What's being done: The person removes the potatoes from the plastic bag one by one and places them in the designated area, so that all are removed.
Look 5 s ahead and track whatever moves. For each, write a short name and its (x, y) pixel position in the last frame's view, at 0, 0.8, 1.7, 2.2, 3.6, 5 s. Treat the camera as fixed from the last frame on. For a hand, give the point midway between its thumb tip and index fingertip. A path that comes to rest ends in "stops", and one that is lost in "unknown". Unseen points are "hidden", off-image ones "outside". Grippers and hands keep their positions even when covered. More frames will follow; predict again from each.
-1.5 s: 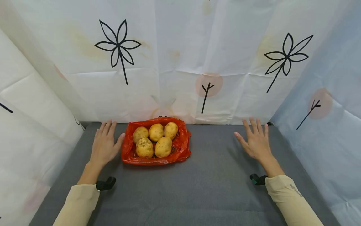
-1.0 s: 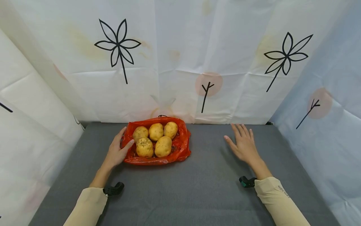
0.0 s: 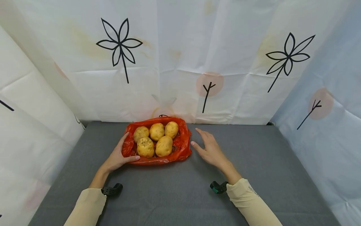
yellow potato: (164, 146) (164, 146) (164, 146) (163, 147) (190, 135) (200, 134)
right hand: (193, 136) (172, 141) (164, 144) (160, 145) (188, 133) (198, 130)

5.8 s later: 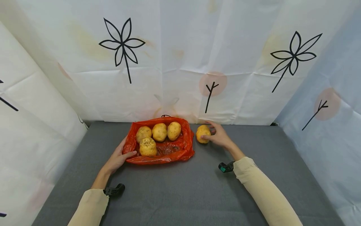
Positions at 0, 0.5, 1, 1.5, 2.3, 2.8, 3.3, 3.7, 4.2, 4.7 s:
speckled yellow potato: (148, 148) (148, 148) (148, 148) (148, 148) (148, 148) (148, 148) (148, 148) (148, 148) (152, 146) (160, 141)
right hand: (202, 129) (195, 129) (178, 134) (158, 142) (147, 147) (144, 148) (143, 148) (143, 148) (147, 144) (156, 139)

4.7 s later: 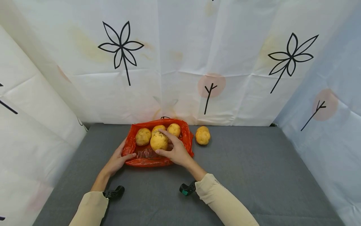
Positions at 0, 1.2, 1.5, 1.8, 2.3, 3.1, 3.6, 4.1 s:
speckled yellow potato: (159, 143) (192, 132) (203, 130) (212, 128) (220, 131) (217, 135) stops
right hand: (156, 141) (191, 131) (202, 129) (212, 126) (220, 129) (217, 132) (218, 131) (214, 126)

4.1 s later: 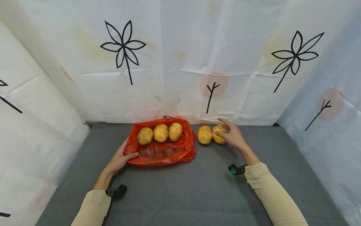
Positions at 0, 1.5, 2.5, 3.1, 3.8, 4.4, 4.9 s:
small oval yellow potato: (175, 132) (175, 132) (176, 132) (175, 132) (176, 130) (183, 129) (197, 126)
right hand: (216, 125) (177, 125) (171, 128) (171, 129) (172, 129) (180, 127) (194, 124)

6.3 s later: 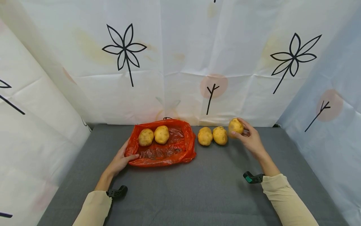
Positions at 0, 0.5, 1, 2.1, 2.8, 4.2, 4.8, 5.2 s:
small oval yellow potato: (236, 127) (237, 134) stops
right hand: (236, 125) (236, 130) (234, 131) (236, 129) (228, 126) (189, 125) (172, 127) (166, 128)

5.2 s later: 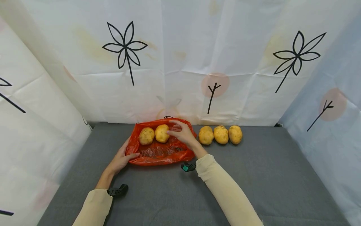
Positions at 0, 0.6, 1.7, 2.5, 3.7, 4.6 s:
round yellow potato: (162, 134) (162, 133) (163, 134) (172, 128) (201, 123) (228, 122)
right hand: (167, 127) (161, 128) (158, 130) (167, 124) (198, 120) (227, 119)

